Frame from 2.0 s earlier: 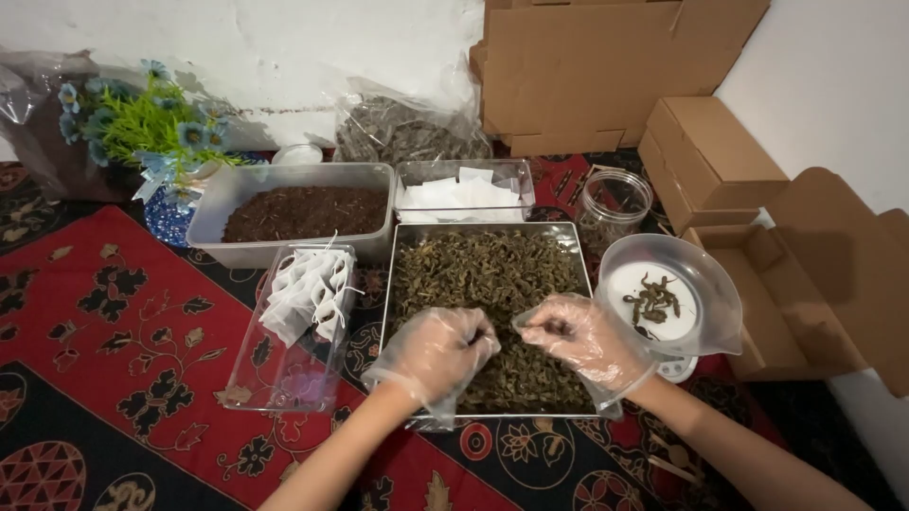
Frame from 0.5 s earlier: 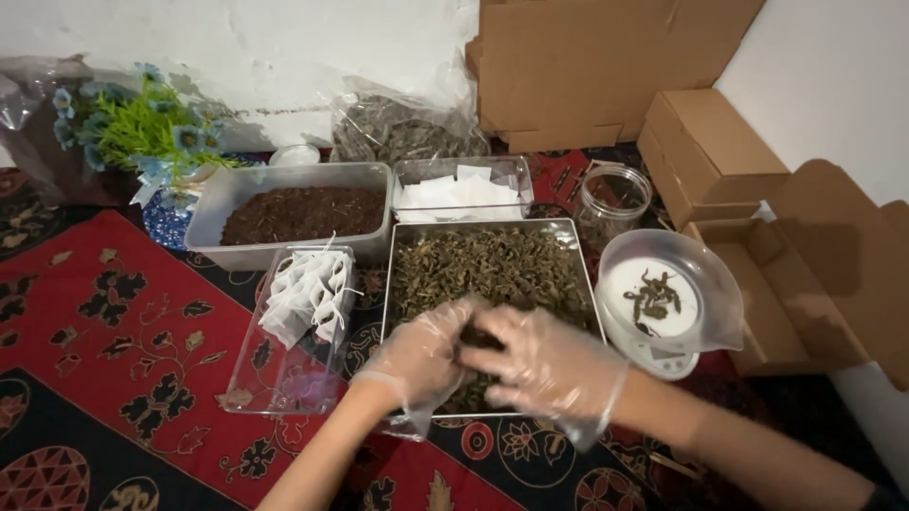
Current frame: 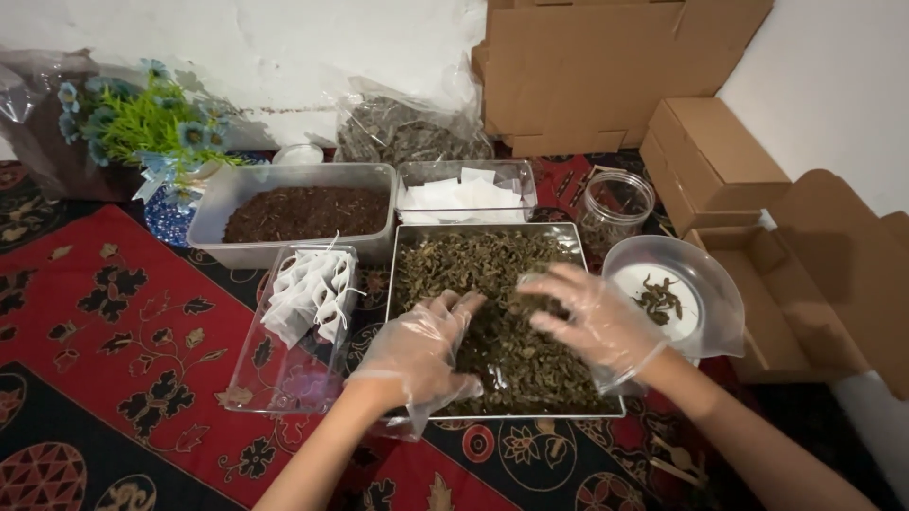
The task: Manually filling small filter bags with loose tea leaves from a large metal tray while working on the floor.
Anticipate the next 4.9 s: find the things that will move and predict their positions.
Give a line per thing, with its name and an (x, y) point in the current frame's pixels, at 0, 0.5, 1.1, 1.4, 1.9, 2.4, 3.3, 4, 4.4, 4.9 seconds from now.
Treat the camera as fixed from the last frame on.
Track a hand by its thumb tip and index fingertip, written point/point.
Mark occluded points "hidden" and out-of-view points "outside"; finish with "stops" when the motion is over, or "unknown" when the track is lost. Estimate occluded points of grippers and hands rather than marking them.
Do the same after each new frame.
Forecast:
left hand: (484, 398)/(472, 301) (467, 378)/(478, 315) (476, 378)/(474, 321) (478, 376)/(477, 320) (485, 373)/(492, 331) (487, 365)/(485, 343) (491, 359)/(499, 350) (493, 359)/(493, 333) (502, 359)/(500, 329) (494, 343)/(487, 338)
right hand: (532, 314)/(520, 285) (538, 327)/(537, 324) (514, 346)/(518, 337) (523, 343)/(536, 340) (524, 334)/(529, 332) (535, 313)/(528, 310) (522, 346)/(519, 344) (541, 316)/(538, 313) (532, 331)/(527, 332) (551, 326)/(549, 327)

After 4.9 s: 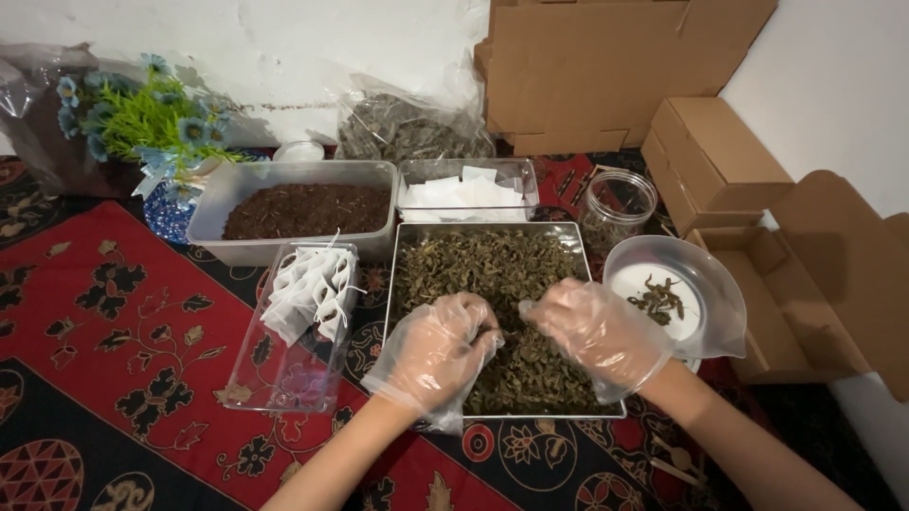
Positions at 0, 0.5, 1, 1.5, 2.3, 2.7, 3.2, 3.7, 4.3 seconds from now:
left hand: (494, 339)/(488, 334) (493, 341)/(485, 335) (490, 340)/(483, 334) (494, 342)/(487, 333) (497, 349)/(487, 308) (480, 297)/(455, 256) (470, 287)/(459, 260) (484, 327)/(480, 285) (506, 372)/(491, 307)
right hand: (552, 322)/(549, 323) (532, 327)/(541, 333) (537, 321)/(542, 329) (587, 248)/(583, 239) (545, 311)/(525, 260) (519, 331)/(502, 297) (459, 389)/(440, 368) (534, 307)/(517, 297) (543, 328)/(536, 307)

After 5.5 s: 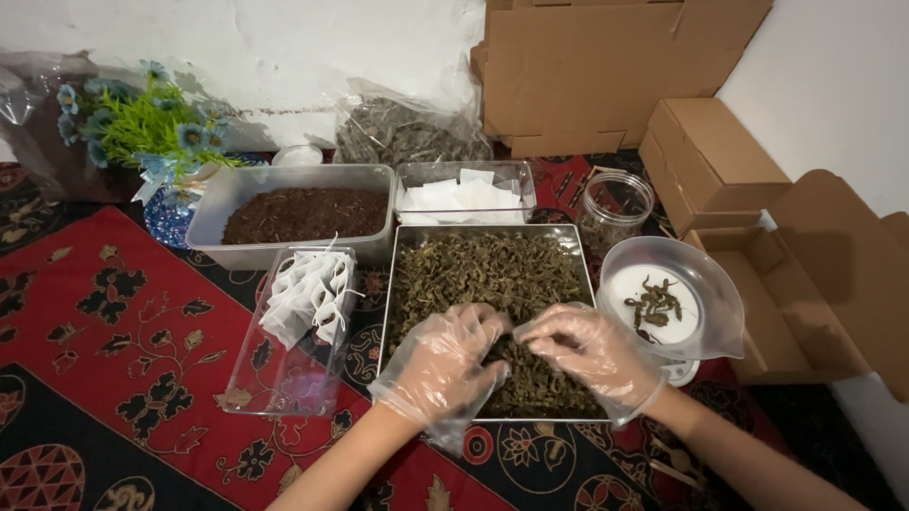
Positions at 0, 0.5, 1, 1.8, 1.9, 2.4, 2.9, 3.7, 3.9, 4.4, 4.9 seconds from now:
left hand: (502, 360)/(506, 324) (492, 348)/(518, 335) (499, 349)/(500, 347) (498, 368)/(493, 353) (498, 367)/(491, 351) (494, 357)/(490, 346) (500, 360)/(501, 347) (509, 412)/(499, 327) (507, 405)/(494, 331) (490, 372)/(495, 341) (508, 369)/(502, 368)
right hand: (534, 347)/(524, 336) (549, 342)/(546, 334) (526, 366)/(529, 347) (526, 384)/(531, 360) (530, 383)/(531, 360) (542, 351)/(530, 344) (706, 323)/(669, 288) (539, 393)/(523, 335) (544, 379)/(524, 351) (540, 333)/(529, 314) (525, 365)/(507, 355)

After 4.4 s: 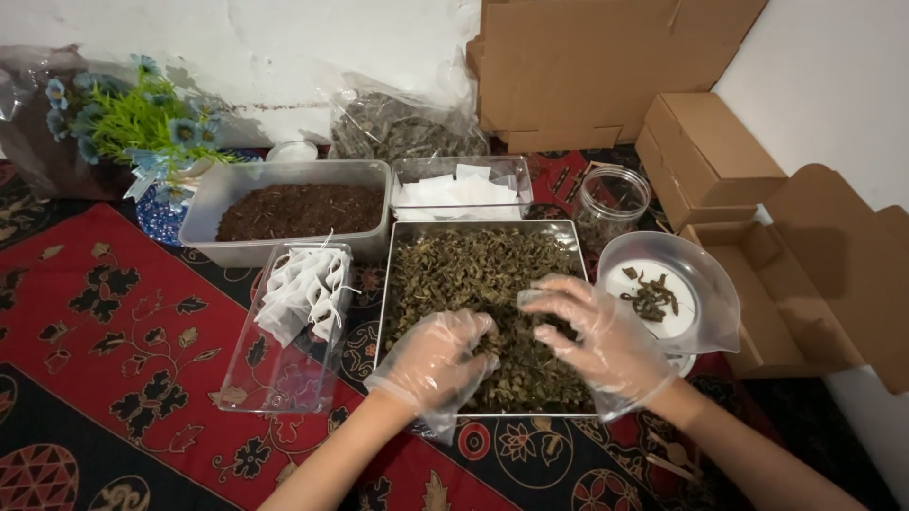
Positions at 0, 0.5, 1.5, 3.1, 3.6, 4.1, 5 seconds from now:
left hand: (487, 366)/(492, 336) (505, 363)/(499, 362) (510, 361)/(496, 361) (459, 309)/(470, 312) (498, 347)/(495, 346) stops
right hand: (537, 327)/(526, 307) (522, 359)/(504, 349) (516, 358)/(507, 347) (548, 334)/(538, 322) (549, 334)/(539, 330) (521, 354)/(508, 333) (665, 301)/(659, 256)

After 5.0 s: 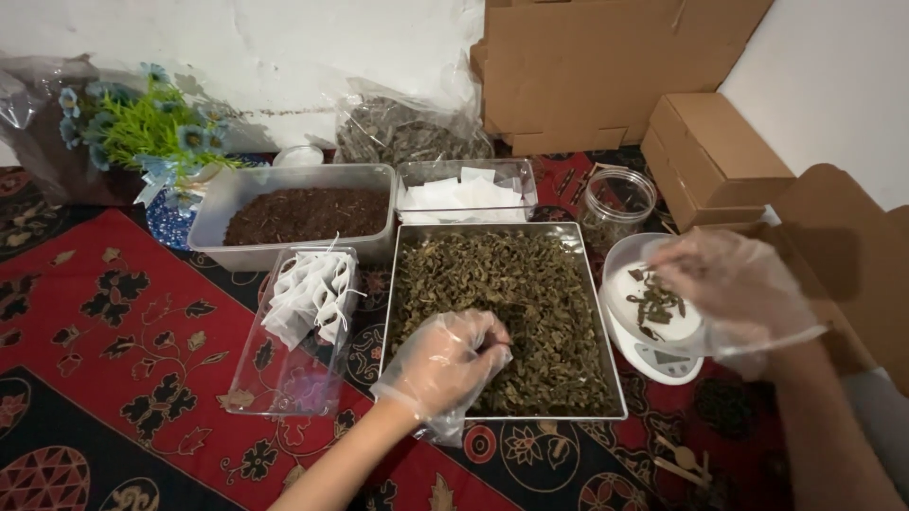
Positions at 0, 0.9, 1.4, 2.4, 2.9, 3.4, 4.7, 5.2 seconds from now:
left hand: (503, 352)/(503, 351) (505, 342)/(504, 317) (493, 384)/(498, 330) (513, 373)/(519, 333) (504, 363)/(512, 317) (516, 369)/(512, 337) (459, 315)/(493, 308) (495, 365)/(500, 341)
right hand: (668, 302)/(662, 257) (608, 333)/(579, 318) (534, 347)/(522, 325) (522, 367)/(504, 359) (538, 334)/(535, 323) (566, 347)/(554, 351) (674, 278)/(664, 275) (734, 282)/(661, 256)

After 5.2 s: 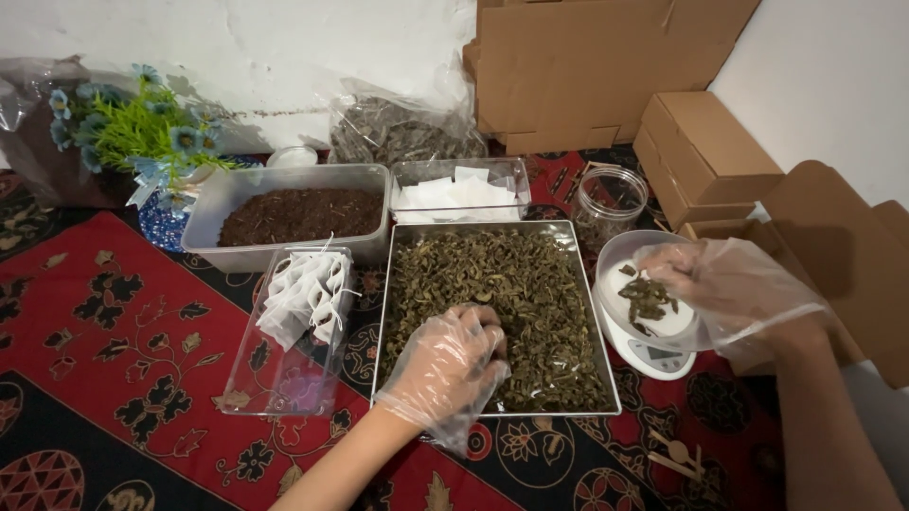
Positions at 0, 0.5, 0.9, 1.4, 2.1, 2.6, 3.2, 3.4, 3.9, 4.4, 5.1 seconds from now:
small white filter bag: hidden hidden hidden hidden hidden hidden hidden hidden (434, 186) (473, 241) (525, 315)
left hand: (492, 364)/(497, 340) (501, 358)/(498, 330) (503, 358)/(500, 329) (500, 357)/(501, 332) (496, 355)/(495, 329) (498, 368)/(477, 339) (498, 393)/(484, 324) (493, 356)/(473, 341) (491, 355)/(473, 338) (514, 329)/(464, 257) (504, 308)/(509, 308)
right hand: (728, 279)/(657, 254) (570, 355)/(553, 346) (672, 305)/(651, 273) (665, 270)/(614, 250) (530, 392)/(510, 371) (533, 397)/(506, 362) (492, 211)/(486, 215) (464, 177)/(455, 187) (430, 173)/(452, 188) (497, 230)/(494, 220) (563, 314)/(546, 300)

